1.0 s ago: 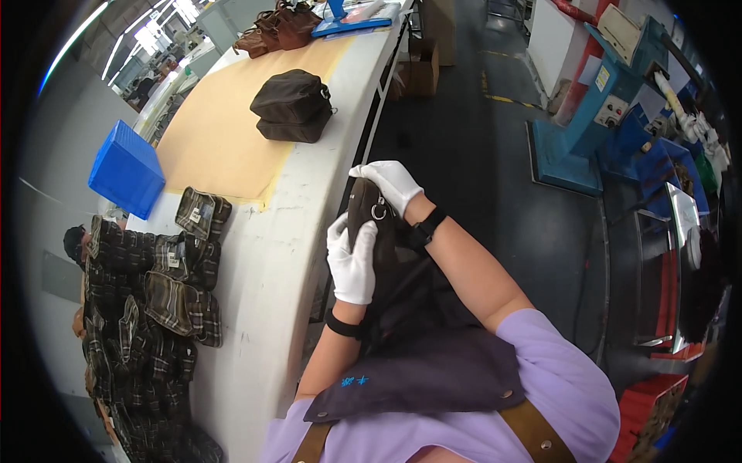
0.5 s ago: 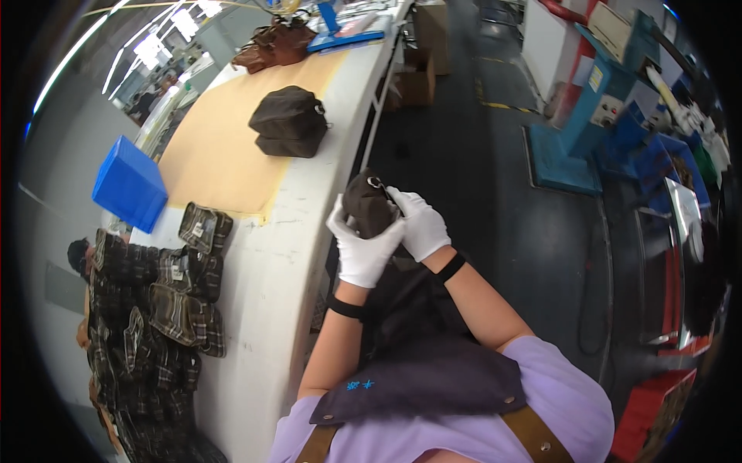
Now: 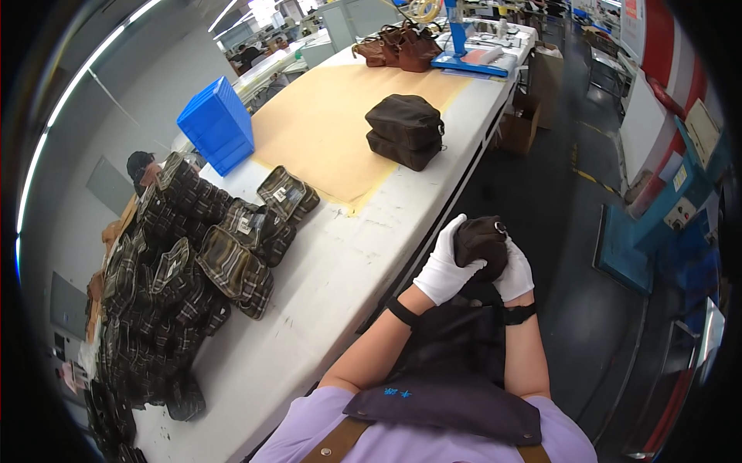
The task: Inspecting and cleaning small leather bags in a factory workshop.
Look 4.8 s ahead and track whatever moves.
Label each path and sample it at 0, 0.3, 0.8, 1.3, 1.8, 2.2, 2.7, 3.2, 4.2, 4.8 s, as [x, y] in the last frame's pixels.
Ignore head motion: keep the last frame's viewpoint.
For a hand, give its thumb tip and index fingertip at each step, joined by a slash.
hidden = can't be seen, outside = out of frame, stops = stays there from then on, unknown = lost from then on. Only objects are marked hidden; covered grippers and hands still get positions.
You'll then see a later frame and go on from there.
dark brown leather zip bag: [480, 247] [480, 246] [450, 249] [460, 241] [457, 246] [451, 255] [449, 257] [453, 260] [455, 255] [426, 226]
left hand: [480, 263]/[461, 215] [478, 263]/[451, 215] [430, 243]/[428, 232] [440, 231]/[438, 223] [433, 230]/[436, 224] [428, 232]/[433, 227] [423, 248]/[415, 239] [442, 272]/[412, 230] [457, 270]/[445, 241] [418, 236]/[394, 219]
right hand: [508, 238]/[489, 231] [507, 233]/[493, 228] [480, 224]/[476, 247] [488, 210]/[481, 219] [479, 216]/[475, 219] [474, 225]/[465, 228] [467, 271]/[465, 266] [489, 229]/[475, 232] [456, 211]/[450, 219] [486, 190]/[459, 204]

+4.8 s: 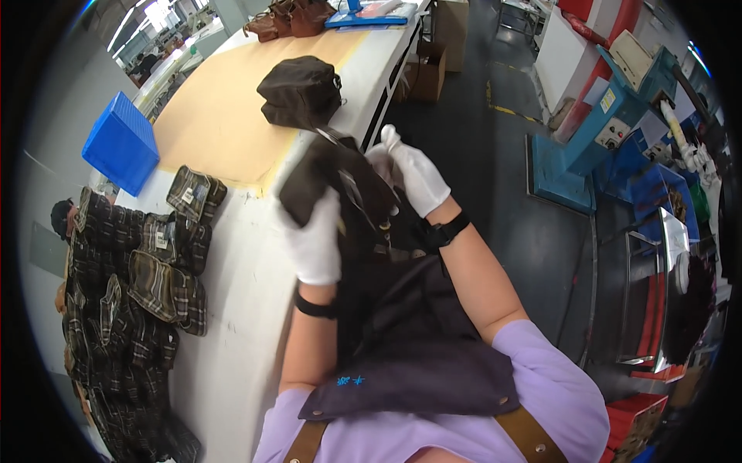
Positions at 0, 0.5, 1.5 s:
dark brown leather zip bag: [336, 185] [302, 191] [303, 192]
metal tool wrapped in white cloth: hidden [384, 202] [406, 207]
left hand: [330, 198]/[301, 186] [268, 185]/[267, 182] [267, 189]/[261, 186]
right hand: [394, 132]/[369, 153] [369, 236]/[374, 239] [383, 228]/[384, 233]

